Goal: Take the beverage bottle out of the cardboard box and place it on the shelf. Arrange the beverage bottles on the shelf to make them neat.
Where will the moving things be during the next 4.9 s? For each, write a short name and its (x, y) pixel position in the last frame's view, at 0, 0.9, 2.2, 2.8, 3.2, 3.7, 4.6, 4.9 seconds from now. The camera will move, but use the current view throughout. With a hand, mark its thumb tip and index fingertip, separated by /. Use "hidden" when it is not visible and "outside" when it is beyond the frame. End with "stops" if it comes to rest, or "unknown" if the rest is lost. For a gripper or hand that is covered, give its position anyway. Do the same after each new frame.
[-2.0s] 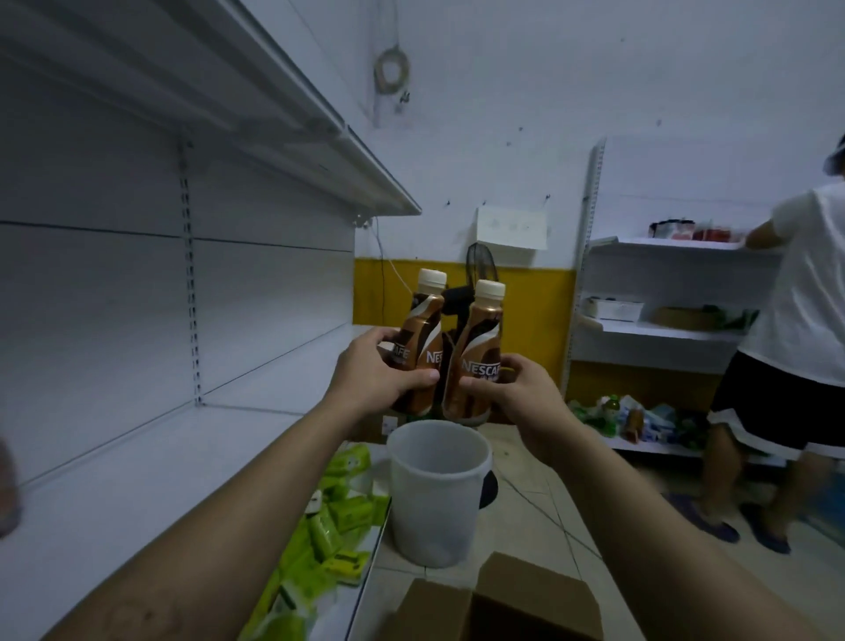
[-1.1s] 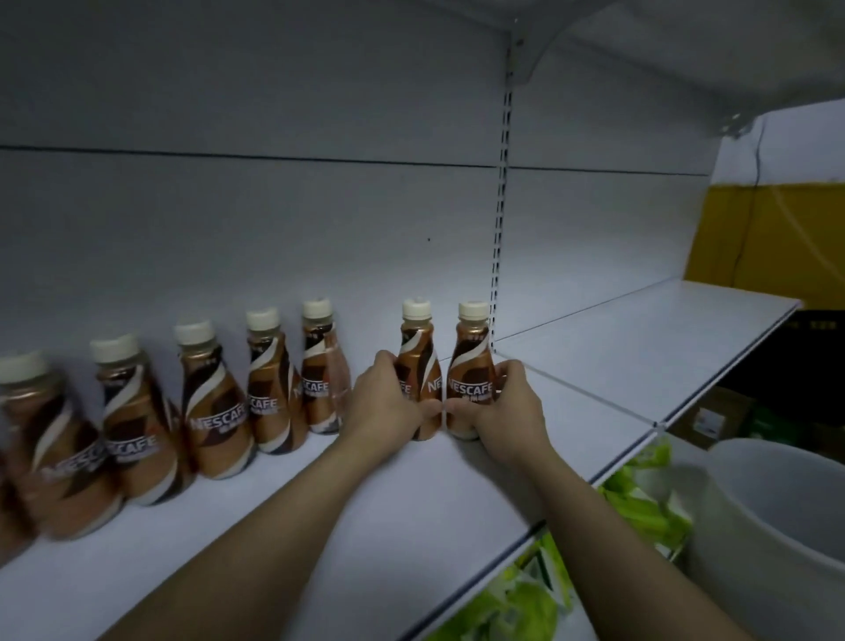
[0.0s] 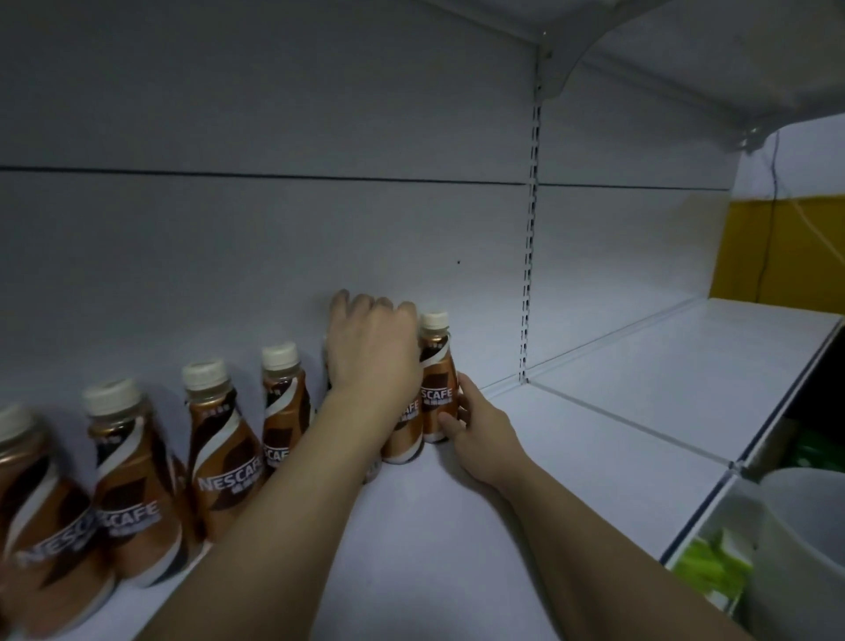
Nescafe coffee bottle: (403, 410) (393, 393) stops
Nescafe coffee bottle: (437, 379) (437, 376) hidden hidden hidden (199, 490) stops
Nescafe coffee bottle: (42, 529) (42, 529) outside outside outside outside (3, 525) outside
left hand: (410, 341)/(403, 318) (344, 364)/(344, 306) outside outside outside outside outside outside
right hand: (441, 415)/(442, 376) (389, 425)/(474, 354) outside outside outside outside outside outside

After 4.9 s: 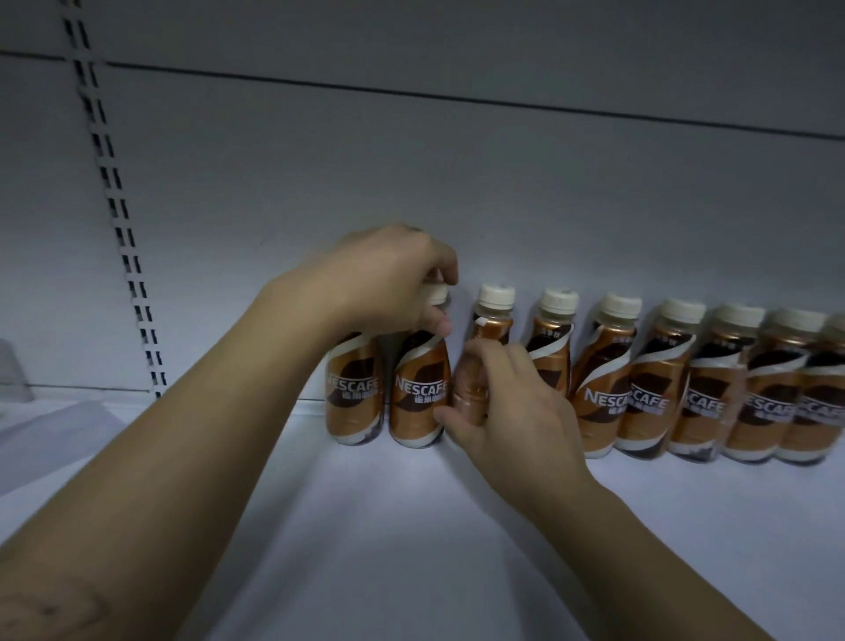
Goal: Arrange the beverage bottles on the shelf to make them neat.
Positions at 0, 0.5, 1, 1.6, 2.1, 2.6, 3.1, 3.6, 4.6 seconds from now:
Nescafe coffee bottle: (354, 377) (361, 366) (361, 366) (362, 367) (374, 358) stops
Nescafe coffee bottle: (483, 365) (484, 361) (484, 361) (485, 364) (484, 372) (487, 374) (486, 372) (485, 376) (507, 339)
Nescafe coffee bottle: (548, 357) (548, 357) (548, 357) (548, 357) (548, 357) (542, 370) stops
left hand: (450, 324)/(454, 274) (371, 329)/(399, 304) (378, 328)/(395, 295) (384, 328)/(395, 290) (517, 303)/(498, 252) (526, 315)/(509, 280) (513, 316)/(521, 283) (504, 317)/(522, 289) (582, 319)/(568, 293)
right hand: (432, 406)/(458, 341) (428, 411)/(415, 337) (420, 415)/(411, 343) (419, 423)/(411, 343) (517, 344)/(529, 319) (523, 358)/(574, 358) (521, 362)/(566, 326) (529, 358)/(561, 323) (591, 334)/(624, 349)

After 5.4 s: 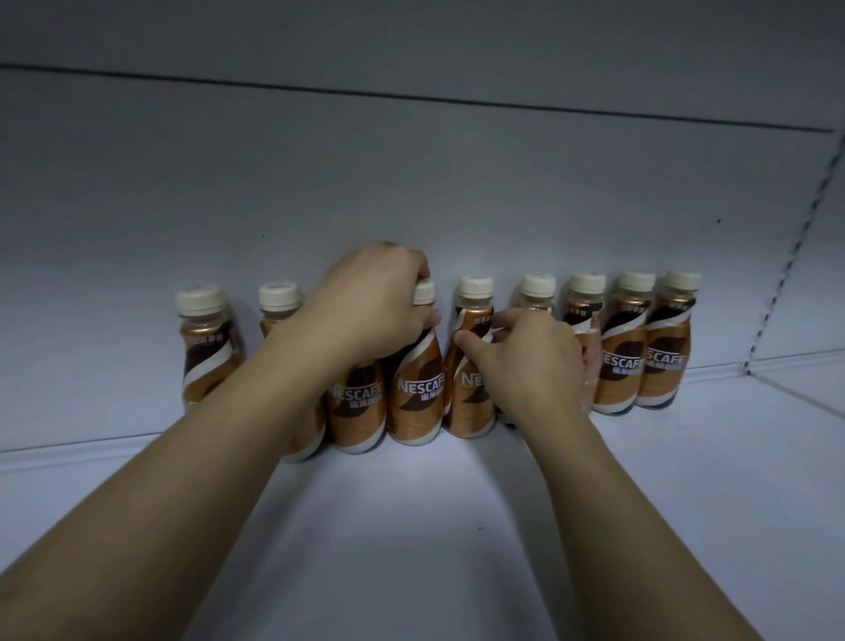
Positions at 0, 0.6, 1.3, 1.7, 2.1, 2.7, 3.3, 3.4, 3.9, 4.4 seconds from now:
Nescafe coffee bottle: (416, 367) (416, 368) (413, 345) stops
Nescafe coffee bottle: (528, 337) (528, 337) (526, 356) (526, 357) (527, 361) (528, 362) (528, 374) stops
Nescafe coffee bottle: (581, 337) (581, 337) (581, 337) (581, 337) (581, 337) (581, 337) (575, 351) stops
left hand: (443, 310)/(428, 281) (448, 311)/(431, 272) (545, 293)/(559, 269) (557, 299)/(560, 265) (559, 299)/(553, 268) (556, 296)/(542, 268) (582, 294)/(586, 268) (580, 289)/(591, 259) (600, 286)/(594, 260) (612, 286)/(610, 246)
right hand: (462, 321)/(483, 322) (474, 296)/(507, 331) (504, 342)/(536, 333) (516, 347)/(536, 309) (523, 342)/(543, 307) (571, 307)/(571, 305) (551, 329)/(590, 324) (554, 330)/(588, 320) (568, 328)/(590, 304) (644, 307)/(658, 298)

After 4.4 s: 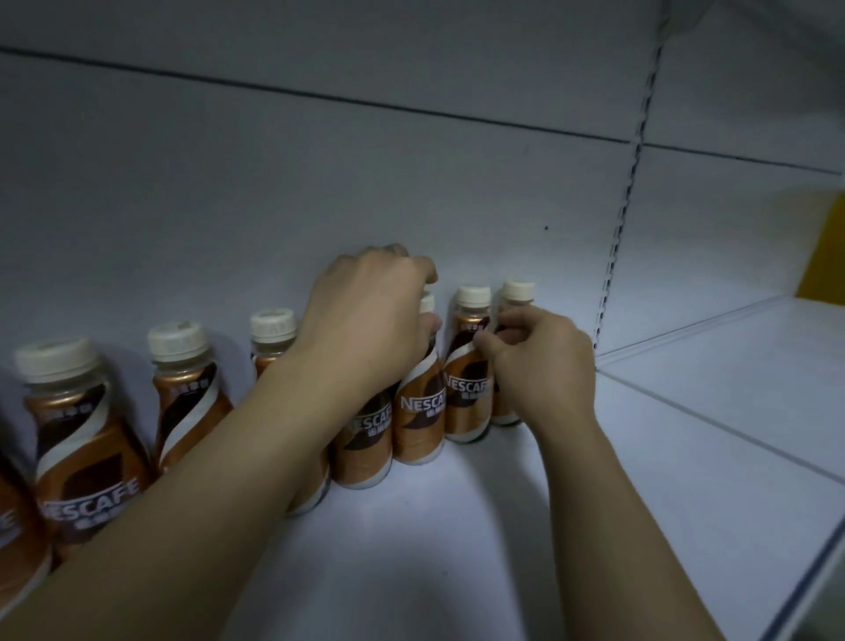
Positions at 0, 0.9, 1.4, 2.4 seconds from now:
Nescafe coffee bottle: (467, 366) (460, 384) (463, 378) (491, 376)
Nescafe coffee bottle: (512, 337) (512, 337) (512, 337) (517, 357)
Nescafe coffee bottle: (420, 386) (420, 403) stops
left hand: (440, 306)/(436, 260) (470, 310)/(469, 285) (472, 299)/(469, 265) (480, 309)/(474, 282)
right hand: (482, 323)/(497, 311) (459, 349)/(477, 321) (540, 270)/(538, 243) (509, 345)/(522, 327)

